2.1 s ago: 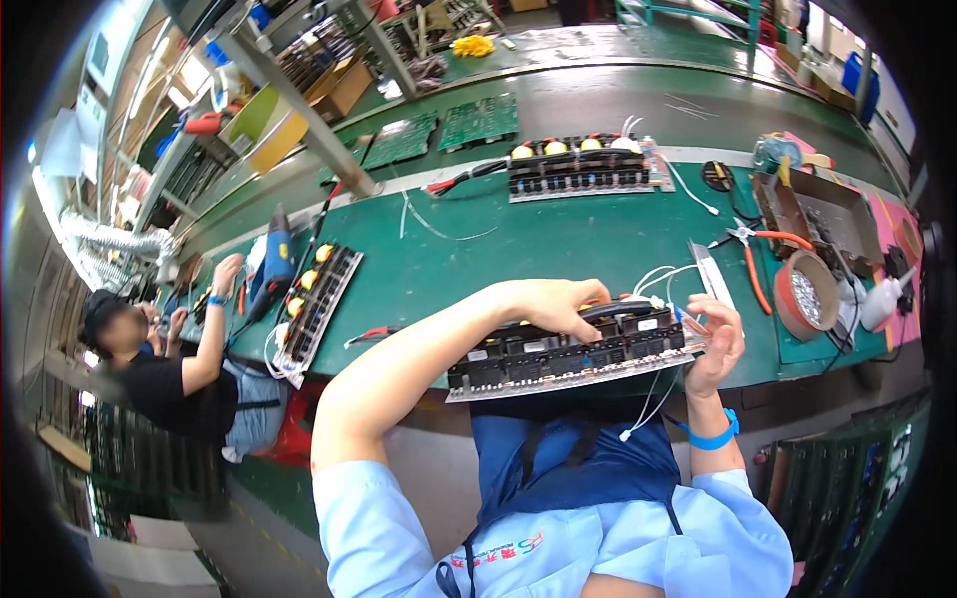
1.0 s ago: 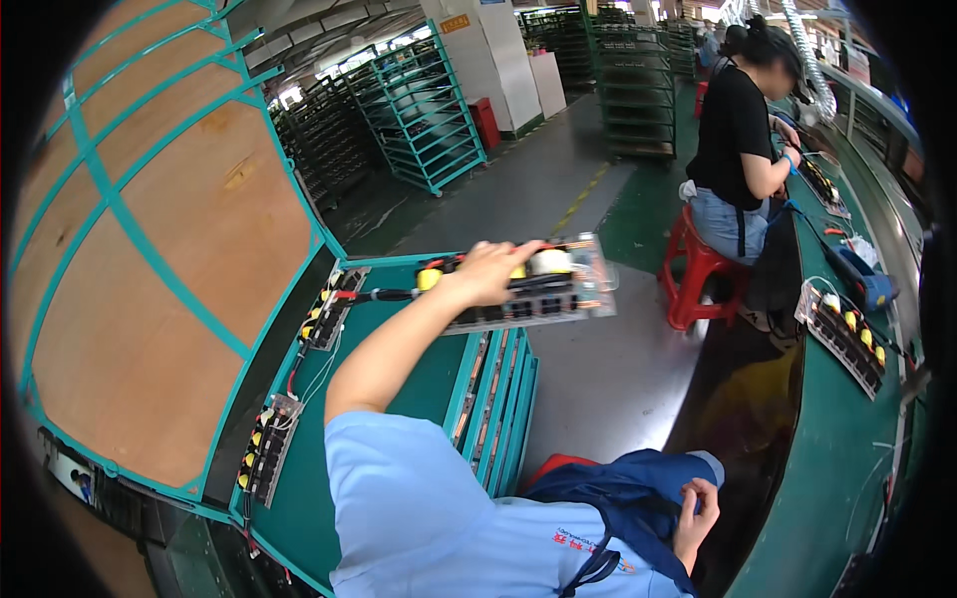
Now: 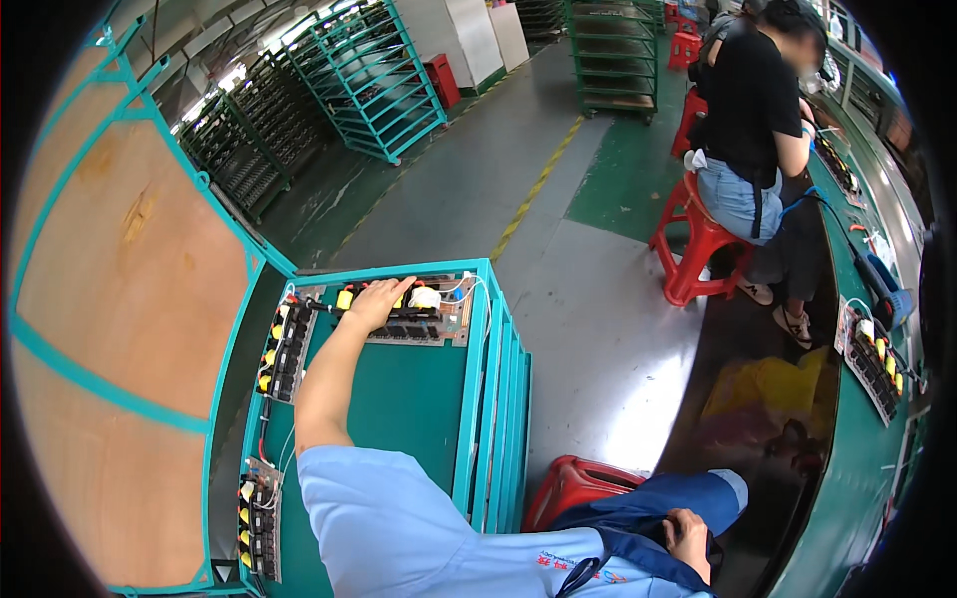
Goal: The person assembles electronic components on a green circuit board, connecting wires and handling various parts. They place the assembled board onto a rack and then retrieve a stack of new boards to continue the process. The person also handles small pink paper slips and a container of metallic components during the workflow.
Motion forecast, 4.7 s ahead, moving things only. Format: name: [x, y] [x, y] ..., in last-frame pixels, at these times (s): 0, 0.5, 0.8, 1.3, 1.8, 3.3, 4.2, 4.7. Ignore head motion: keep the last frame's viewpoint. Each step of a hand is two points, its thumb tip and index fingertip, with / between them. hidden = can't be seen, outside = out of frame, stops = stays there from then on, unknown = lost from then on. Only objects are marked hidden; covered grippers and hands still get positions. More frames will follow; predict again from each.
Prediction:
left hand: [384, 305]/[412, 277] [491, 314]/[492, 299] [415, 220]/[415, 213] [355, 287]/[337, 282] [754, 186]/[755, 167] unknown
right hand: [669, 524]/[672, 518] [666, 534]/[670, 525] [666, 533]/[670, 525] [669, 544]/[676, 537] outside outside unknown

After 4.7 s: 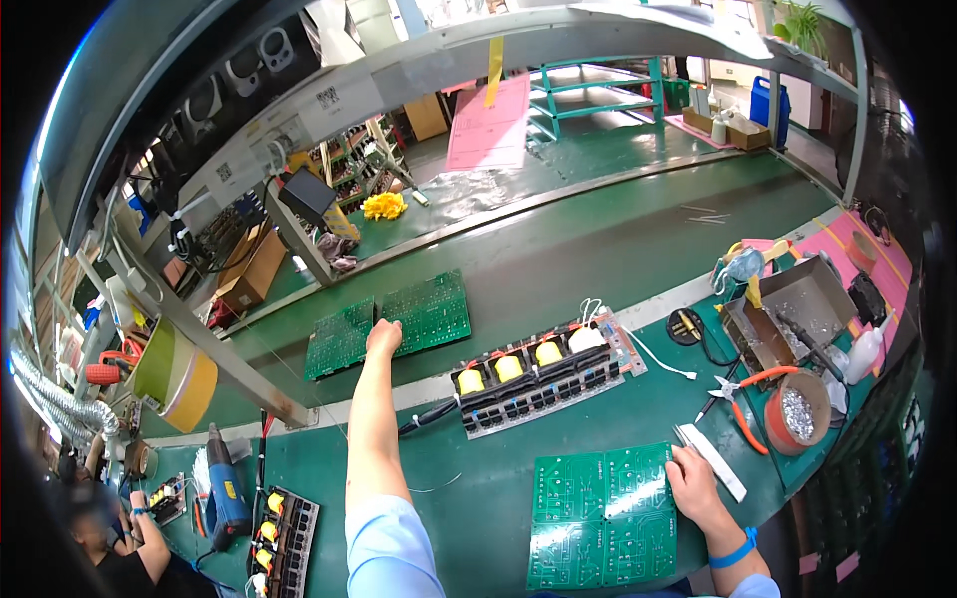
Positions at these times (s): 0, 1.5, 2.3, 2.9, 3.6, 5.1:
green circuit board panel: [425, 314] [583, 494] [619, 560] stops
green circuit board panel: [339, 341] [339, 341] [339, 341] [374, 332] [411, 304] [612, 502]
pink paper slip with yellow tape: hidden hidden hidden hidden [356, 325] [457, 491]
left hand: [398, 320]/[388, 325] [513, 494]/[527, 492] [377, 351]/[370, 342] [348, 341]/[349, 351] [378, 311]/[382, 312] [524, 515]/[540, 502]
right hand: [671, 465]/[668, 455] [689, 466]/[678, 439] [695, 481]/[688, 458] [681, 496]/[685, 472] [679, 477]/[679, 456] [690, 433]/[666, 417]

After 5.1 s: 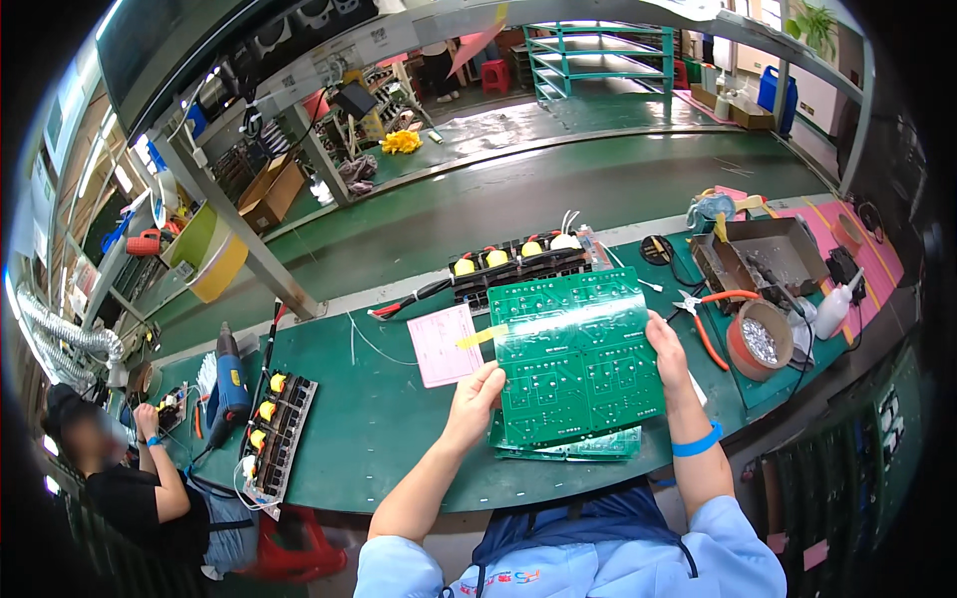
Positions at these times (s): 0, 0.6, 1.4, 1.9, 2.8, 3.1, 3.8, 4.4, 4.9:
left hand: [501, 371]/[516, 365] [508, 378]/[522, 369] [501, 379]/[515, 368] [501, 379]/[515, 371] [507, 384]/[515, 372] [507, 387]/[513, 371] [499, 374]/[515, 367] [509, 377]/[521, 366] [516, 387]/[523, 362]

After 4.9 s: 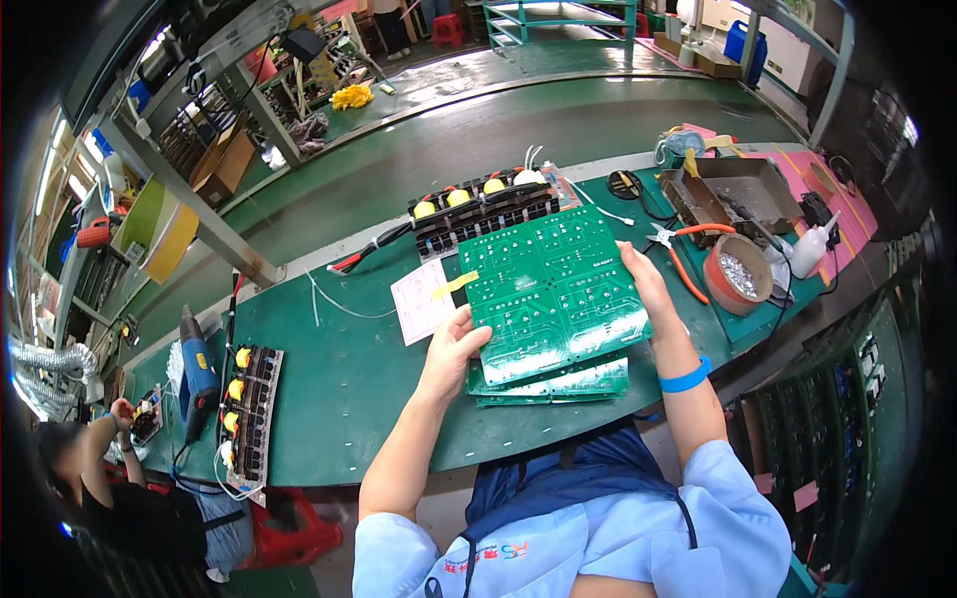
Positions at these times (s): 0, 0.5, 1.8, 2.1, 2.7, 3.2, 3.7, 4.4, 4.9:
green circuit board panel: [553, 295] [555, 296] [682, 326] [740, 353] [835, 390] [853, 440] [898, 449] [904, 413] [881, 435]
pink paper slip with yellow tape: [423, 300] [414, 297] [541, 272] [516, 332] [712, 345] [777, 383] [755, 349] [748, 315] [765, 341]
left hand: [490, 330]/[495, 304] [476, 340]/[486, 304] [573, 263]/[562, 203] [603, 336]/[624, 318] [777, 346]/[766, 348] [816, 386]/[807, 388] [799, 353]/[789, 356] [801, 310]/[792, 314] [808, 334]/[802, 337]
right hand: [627, 240]/[597, 243] [623, 243]/[595, 245] [748, 306]/[728, 286] [802, 328]/[786, 298] [866, 381]/[858, 362] [873, 459]/[867, 460] unknown

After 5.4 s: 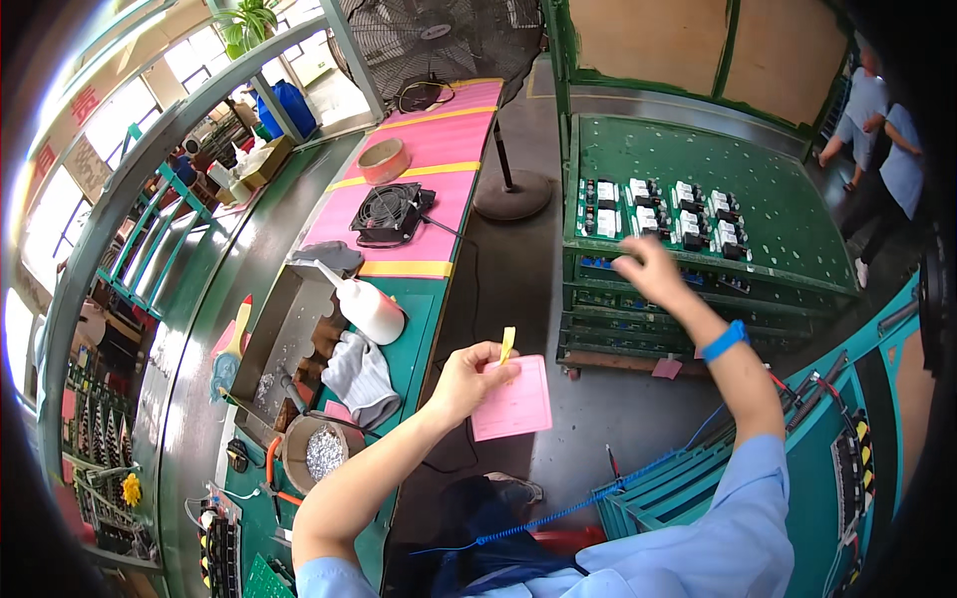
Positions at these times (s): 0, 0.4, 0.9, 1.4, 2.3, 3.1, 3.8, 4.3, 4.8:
pink paper slip with yellow tape: [510, 398] [541, 391] [729, 316] [750, 299] [764, 304] stops
left hand: [518, 371]/[515, 362] [541, 357]/[527, 318] [459, 393]/[463, 376] [308, 447]/[308, 422] [200, 572]/[199, 567] outside outside outside outside
right hand: [617, 266]/[623, 246] [532, 351]/[529, 352] [732, 285]/[729, 287] [755, 265]/[757, 279] [783, 238]/[797, 225] [495, 332]/[494, 324] [304, 558]/[299, 558] [303, 576]/[285, 557] [300, 590]/[283, 562]

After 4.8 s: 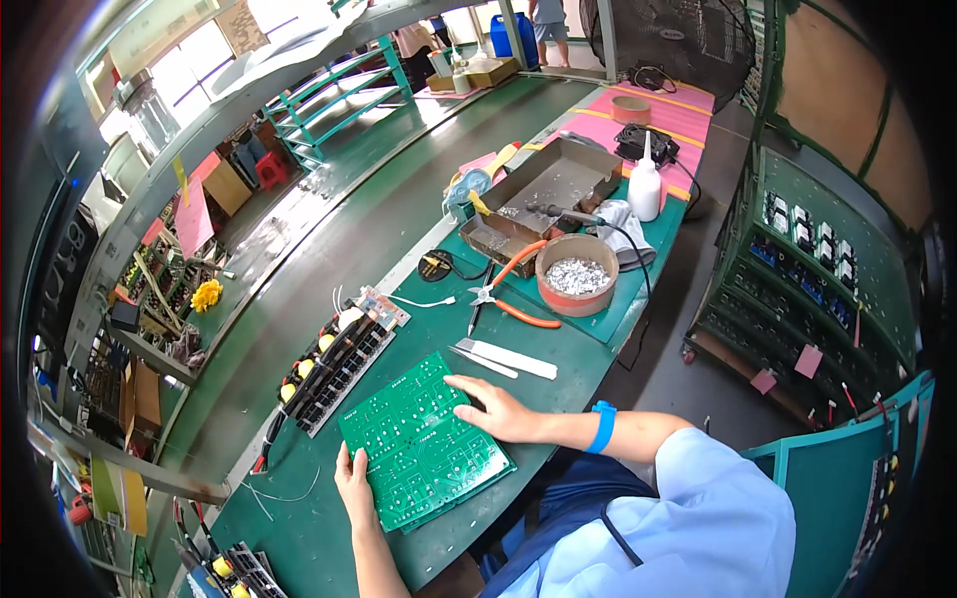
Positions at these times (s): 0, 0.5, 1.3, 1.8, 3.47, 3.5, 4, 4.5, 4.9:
round container of metallic bits: [576, 275] [576, 275] [576, 275] [576, 275] [576, 275] [576, 275] [576, 275] [576, 275] [596, 302]
left hand: [362, 451]/[352, 436] [361, 460]/[355, 445] [330, 466]/[316, 452] [334, 470]/[321, 456] [363, 466]/[361, 455] [364, 465]/[363, 455] [369, 464]/[367, 456] [369, 468]/[361, 454] [364, 471]/[358, 459]
right hand: [457, 412]/[448, 377] [621, 238]/[625, 220] [674, 182]/[671, 184] [682, 197]/[678, 199] [550, 216]/[547, 208] [545, 238]/[541, 228] [471, 388]/[468, 358] [536, 328]/[532, 297] [619, 341]/[616, 326]

